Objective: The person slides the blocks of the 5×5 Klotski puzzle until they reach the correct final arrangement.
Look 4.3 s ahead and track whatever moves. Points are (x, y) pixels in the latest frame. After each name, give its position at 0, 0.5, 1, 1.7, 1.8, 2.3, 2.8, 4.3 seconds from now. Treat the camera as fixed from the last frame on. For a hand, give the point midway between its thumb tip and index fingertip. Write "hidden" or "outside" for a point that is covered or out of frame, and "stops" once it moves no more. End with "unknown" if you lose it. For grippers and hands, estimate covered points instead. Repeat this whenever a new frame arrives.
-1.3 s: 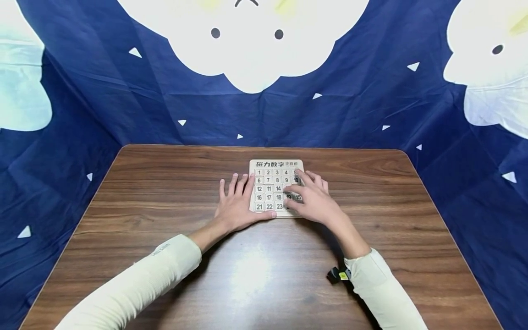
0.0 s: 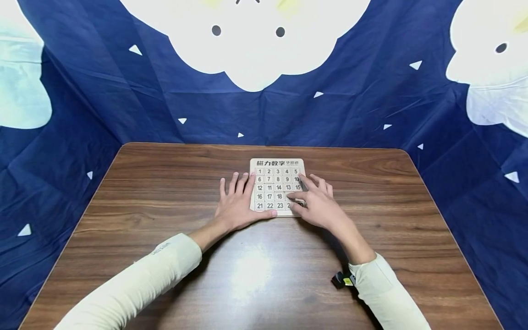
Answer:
wooden tile number 16: (260, 196) (260, 196) (260, 196) (260, 196) (260, 196) (261, 196) (270, 192) (270, 192)
right hand: (282, 200) (278, 200) (283, 202) (276, 202) (270, 202) (257, 202) (262, 196) (265, 193)

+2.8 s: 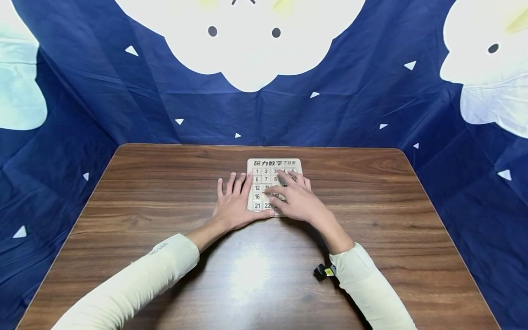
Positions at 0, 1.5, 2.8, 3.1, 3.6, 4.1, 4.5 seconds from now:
wooden tile number 16: (257, 196) (257, 196) (257, 196) (257, 196) (257, 196) (265, 187) (260, 186)
wooden tile number 12: (257, 188) (257, 188) (262, 197) (268, 196) stops
wooden tile number 11: (266, 189) (267, 188) (258, 187) (258, 187) (258, 196) stops

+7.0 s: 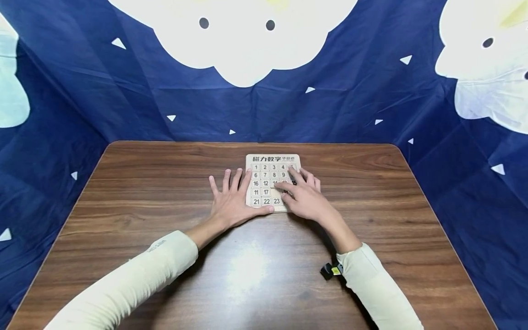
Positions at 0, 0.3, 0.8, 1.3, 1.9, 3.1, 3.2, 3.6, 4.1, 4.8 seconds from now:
wooden tile number 16: (256, 183) (256, 183) (256, 183) (256, 184) (266, 184) (266, 189) stops
right hand: (270, 191) (271, 196) (270, 187) (256, 187) (255, 193) (264, 192) (263, 196) (273, 187) (277, 185) (272, 188)

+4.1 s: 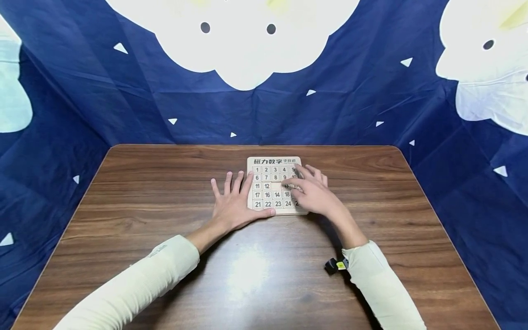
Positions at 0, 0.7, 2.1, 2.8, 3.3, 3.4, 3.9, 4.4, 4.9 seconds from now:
right hand: (279, 187) (274, 190) (279, 195) (268, 199) (258, 203) (259, 203) (249, 199) (258, 195) (264, 192)

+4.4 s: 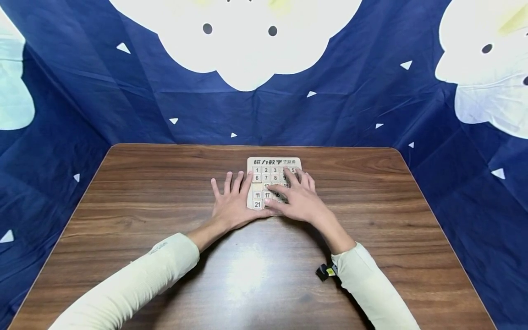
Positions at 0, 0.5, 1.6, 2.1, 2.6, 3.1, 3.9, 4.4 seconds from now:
wooden tile number 14: hidden (287, 195) (287, 195) (286, 187) (279, 186) stops
right hand: (258, 195) (264, 192) (270, 195) (279, 195) (277, 202) (269, 199) (275, 193) (279, 195)

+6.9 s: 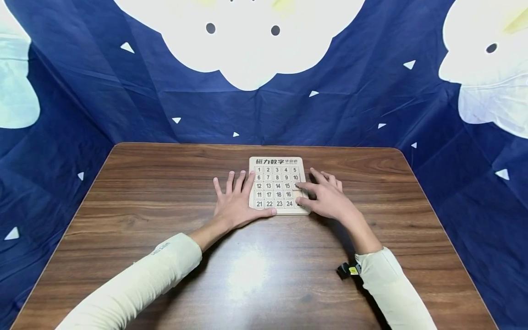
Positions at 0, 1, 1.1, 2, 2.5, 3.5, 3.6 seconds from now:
right hand: (290, 192) (286, 190) (277, 190) (271, 191) (278, 191) (262, 193) (257, 196)

